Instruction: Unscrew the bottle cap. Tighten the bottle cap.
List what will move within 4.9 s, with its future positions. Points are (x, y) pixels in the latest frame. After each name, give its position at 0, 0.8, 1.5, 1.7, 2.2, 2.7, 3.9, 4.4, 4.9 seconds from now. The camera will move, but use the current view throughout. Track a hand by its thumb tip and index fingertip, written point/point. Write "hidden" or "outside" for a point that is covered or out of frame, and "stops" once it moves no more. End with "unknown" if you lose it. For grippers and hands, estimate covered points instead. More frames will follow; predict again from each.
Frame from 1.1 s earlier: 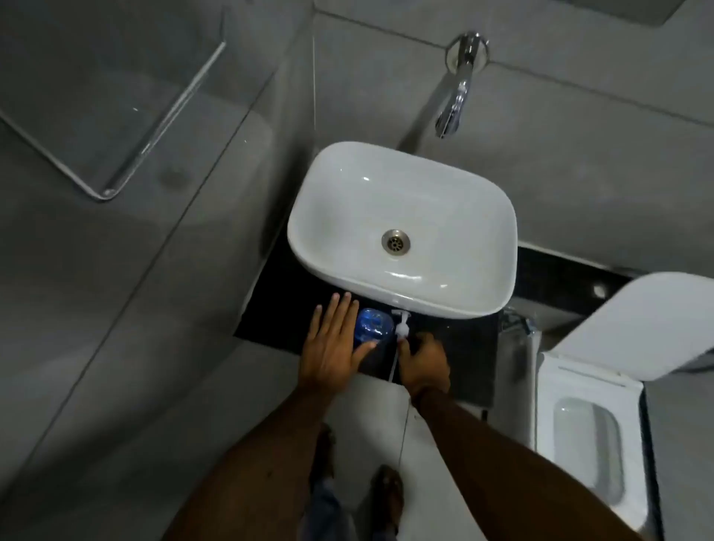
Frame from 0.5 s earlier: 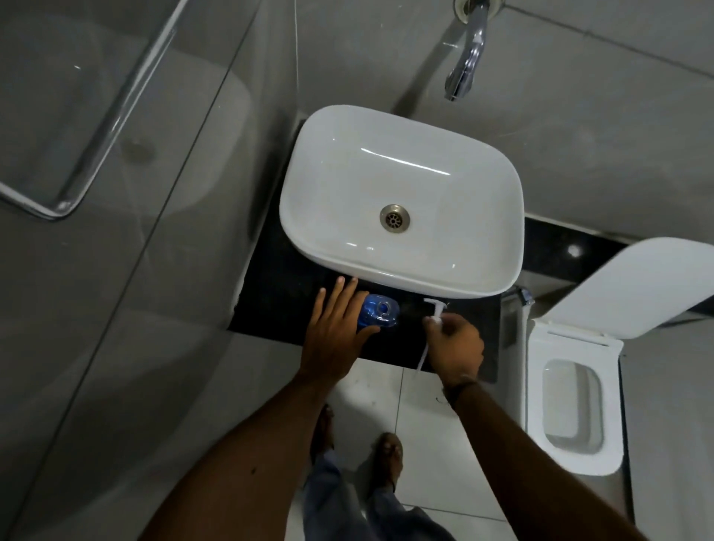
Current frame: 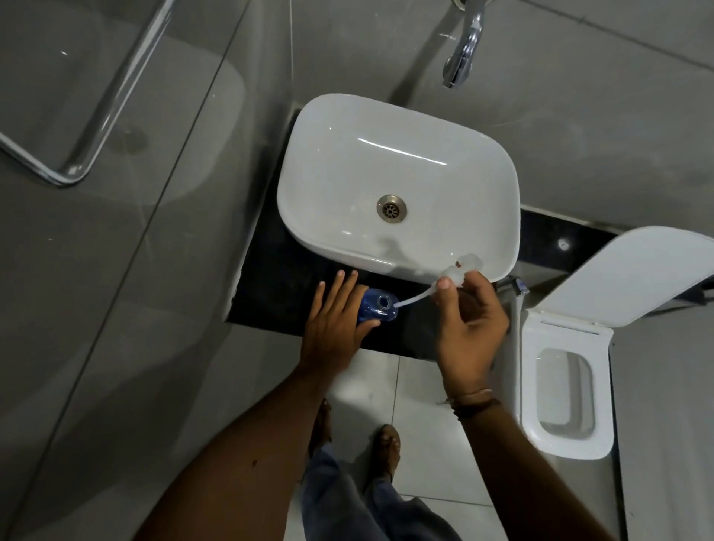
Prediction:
blue soap bottle: (378, 306) (372, 305) (374, 306) (372, 304) (376, 305) (372, 304) (372, 305) (372, 305) (357, 304)
white pump cap with tube: (453, 276) (387, 299) (387, 298) (388, 301) (389, 296) (389, 301) (388, 303) (388, 304) (365, 296)
left hand: (376, 316)/(360, 285) (375, 315)/(357, 284) (373, 312)/(357, 285) (374, 314)/(357, 285) (373, 315)/(357, 285) (375, 315)/(357, 286) (375, 314)/(358, 286) (375, 317)/(358, 287) (356, 315)/(345, 285)
right hand: (447, 284)/(450, 273) (383, 309)/(385, 289) (371, 320)/(389, 286) (378, 311)/(388, 286) (369, 326)/(391, 288) (378, 311)/(386, 294) (378, 322)/(386, 285) (375, 326)/(388, 282) (371, 324)/(376, 294)

